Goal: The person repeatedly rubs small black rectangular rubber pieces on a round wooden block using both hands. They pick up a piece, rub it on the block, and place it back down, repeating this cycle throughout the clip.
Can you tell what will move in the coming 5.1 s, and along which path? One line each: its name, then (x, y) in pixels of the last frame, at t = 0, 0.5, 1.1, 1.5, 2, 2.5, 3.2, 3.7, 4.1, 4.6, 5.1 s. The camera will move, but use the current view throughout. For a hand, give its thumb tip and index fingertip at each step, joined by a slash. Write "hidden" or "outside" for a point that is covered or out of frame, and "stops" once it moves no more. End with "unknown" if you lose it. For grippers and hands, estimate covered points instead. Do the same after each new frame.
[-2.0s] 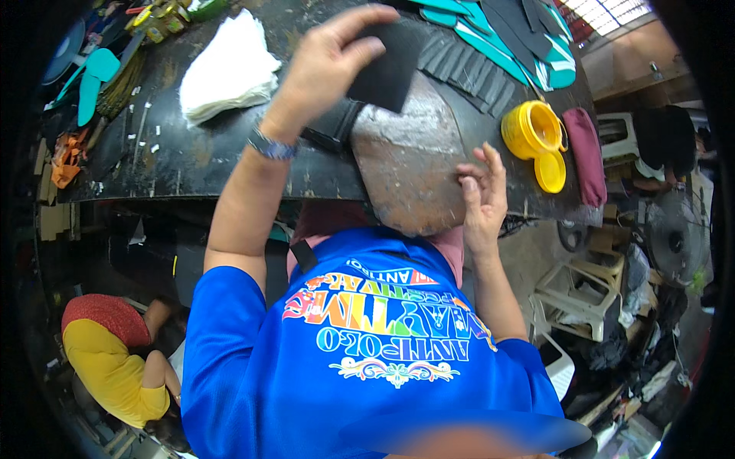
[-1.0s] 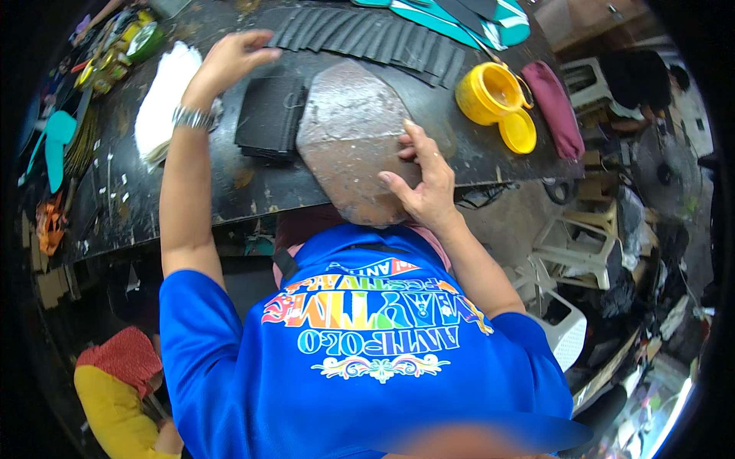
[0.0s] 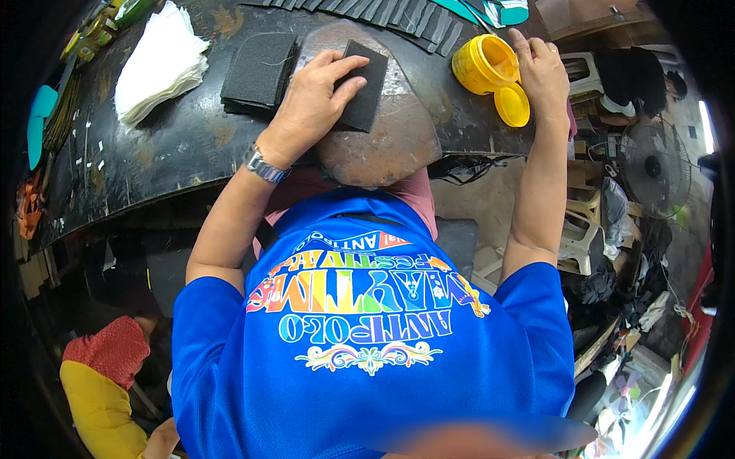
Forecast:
black rectangular rubber piece: (357, 87) (357, 91) (354, 91) (350, 83) outside outside hidden hidden hidden hidden hidden
black rectangular rubber piece: (260, 69) (260, 69) (260, 69) (260, 69) (260, 69) (260, 69) (261, 67) (261, 59) (362, 91) stops
left hand: (358, 82)/(364, 60) (356, 93)/(361, 63) (356, 93)/(363, 61) (349, 79)/(362, 55) outside outside (246, 66)/(239, 56) (249, 49)/(251, 25) (357, 83)/(363, 64) (363, 91)/(364, 65) (361, 91)/(363, 63)
right hand: (509, 36)/(517, 49) (408, 84)/(398, 68) (382, 130)/(376, 105) (377, 160)/(377, 125) (383, 128)/(408, 85) (382, 129)/(402, 84) (492, 37)/(502, 68) (484, 98)/(501, 110) (404, 88)/(403, 66) (390, 94)/(388, 71) (370, 157)/(370, 134)

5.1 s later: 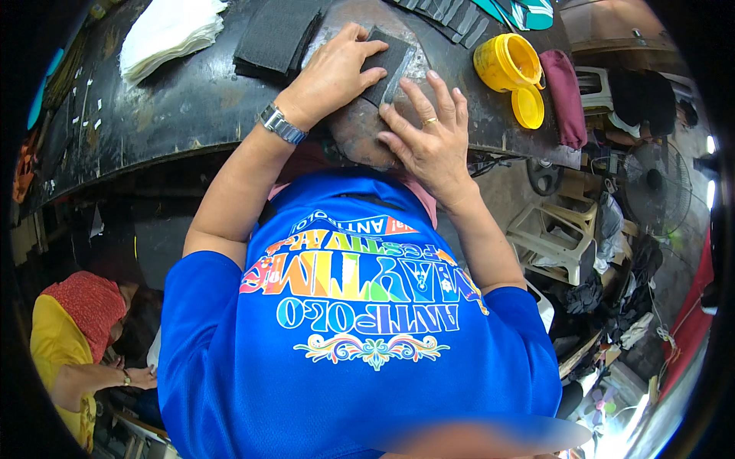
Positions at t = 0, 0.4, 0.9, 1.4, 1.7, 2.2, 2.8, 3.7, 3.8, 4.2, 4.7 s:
black rectangular rubber piece: (382, 68) outside outside outside outside hidden hidden hidden hidden hidden hidden
black rectangular rubber piece: (278, 36) (278, 36) (278, 36) (278, 36) (278, 36) (279, 32) (363, 44) (367, 76) stops
left hand: (380, 70)/(385, 42) outside outside outside (267, 29)/(257, 13) (267, 24)/(255, 16) (345, 40)/(348, 1) (366, 65)/(380, 42) (366, 65)/(378, 42) (363, 66)/(375, 42) (365, 66)/(378, 34)
right hand: (382, 138)/(385, 115) (439, 91)/(464, 63) (421, 96)/(446, 65) (422, 95)/(454, 60) (506, 72)/(510, 55) (506, 38)/(515, 62) (489, 95)/(495, 107) (398, 100)/(395, 76) (395, 112)/(390, 86) (373, 153)/(373, 128) (438, 92)/(445, 71)

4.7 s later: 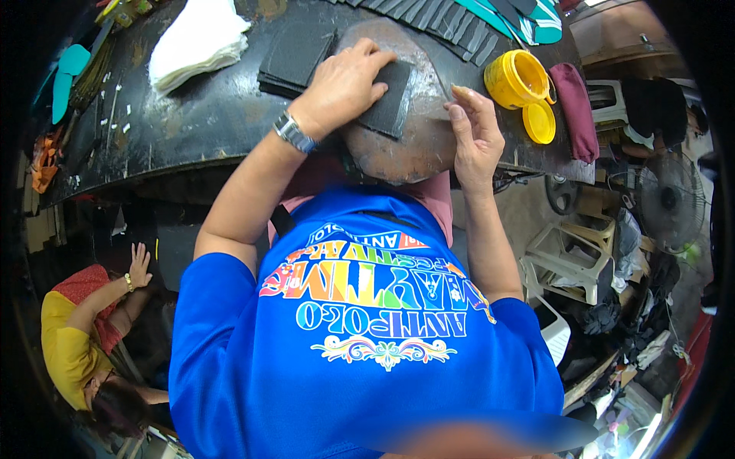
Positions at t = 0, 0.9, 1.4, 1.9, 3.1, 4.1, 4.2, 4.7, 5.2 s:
black rectangular rubber piece: (384, 98) outside outside hidden hidden hidden hidden hidden hidden
black rectangular rubber piece: hidden (375, 87) (375, 87) (385, 94) (385, 97) (384, 95) (383, 95) (381, 54) outside
left hand: (381, 86)/(392, 55) outside (348, 38)/(362, 16) (376, 100)/(382, 84) (383, 100)/(391, 67) (384, 93)/(392, 69) (385, 93)/(392, 69) (377, 53)/(392, 32) outside
right hand: (449, 110)/(455, 89) (434, 115)/(469, 81) (441, 111)/(454, 82) (523, 63)/(531, 79) (416, 89)/(409, 71) (414, 126)/(416, 95) (409, 137)/(409, 102) (449, 137)/(467, 101) (416, 135)/(440, 102)

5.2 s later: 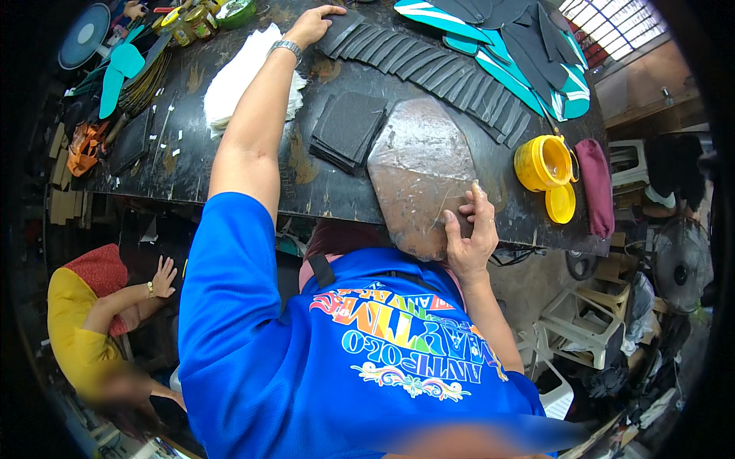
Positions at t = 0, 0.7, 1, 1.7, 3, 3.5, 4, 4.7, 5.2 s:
black rectangular rubber piece: (349, 126) (349, 126) (356, 135) (443, 176) (436, 182) (414, 117) (329, 31) (326, 36) hidden
left hand: (327, 22)/(341, 11) (349, 115)/(339, 85) (347, 111)/(342, 86) (434, 147)/(444, 131) (432, 171)/(444, 145) (403, 100)/(415, 74) (315, 21)/(325, 9) (339, 115)/(336, 84) (343, 114)/(348, 86)
right hand: (447, 213)/(472, 185) (570, 177)/(568, 166) (548, 141)/(550, 161) (568, 150)/(572, 150) (450, 226)/(451, 200) (478, 211)/(497, 178) (446, 209)/(472, 176) (531, 189)/(543, 173) (536, 160)/(556, 155)

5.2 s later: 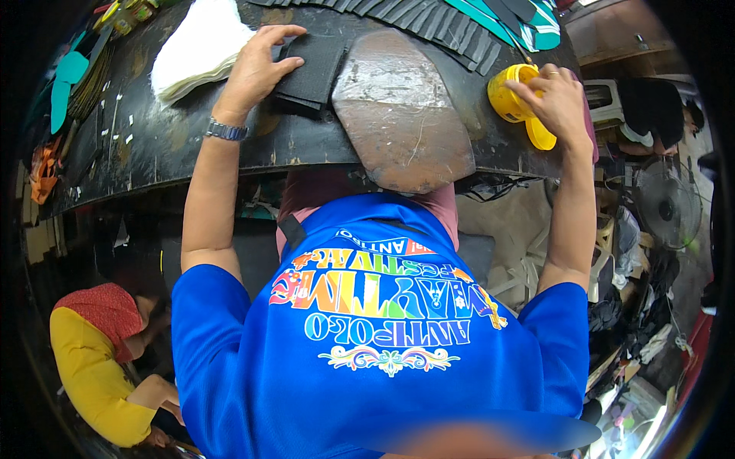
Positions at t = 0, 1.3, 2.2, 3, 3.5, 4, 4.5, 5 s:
black rectangular rubber piece: (308, 67) (400, 117) (401, 117) (400, 117) (380, 64) outside outside outside
left hand: (298, 59)/(301, 30) (406, 110)/(408, 84) (406, 108)/(409, 79) (404, 107)/(407, 79) (378, 53)/(397, 29) outside outside (302, 61)/(292, 35)
right hand: (512, 87)/(532, 83) (432, 123)/(426, 104) (446, 105)/(434, 86) (403, 178)/(413, 139) (456, 159)/(470, 117) (424, 139)/(457, 105) (423, 140)/(455, 104) (550, 95)/(546, 85)

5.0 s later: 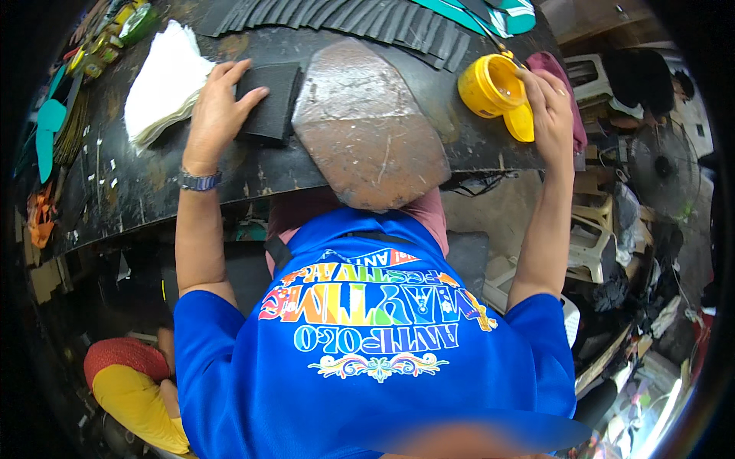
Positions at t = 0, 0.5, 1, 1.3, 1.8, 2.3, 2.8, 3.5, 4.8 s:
black rectangular rubber piece: (269, 100) (268, 102) (358, 121) (360, 122) (360, 122) (362, 119) (360, 122) (359, 113) (333, 84)
left hand: (263, 86)/(250, 61) (263, 88)/(246, 66) (362, 111)/(365, 89) (364, 118)/(364, 89) (362, 117)/(366, 87) (364, 118)/(365, 88) (365, 114)/(365, 86) (364, 113)/(357, 78) (323, 77)/(334, 50)
right hand: (524, 84)/(520, 73) (502, 53)/(506, 64) (450, 113)/(445, 115) (400, 115)/(393, 94) (378, 170)/(375, 141) (399, 141)/(394, 127) (392, 138)/(398, 104) (515, 48)/(518, 66) (440, 141)/(457, 99)

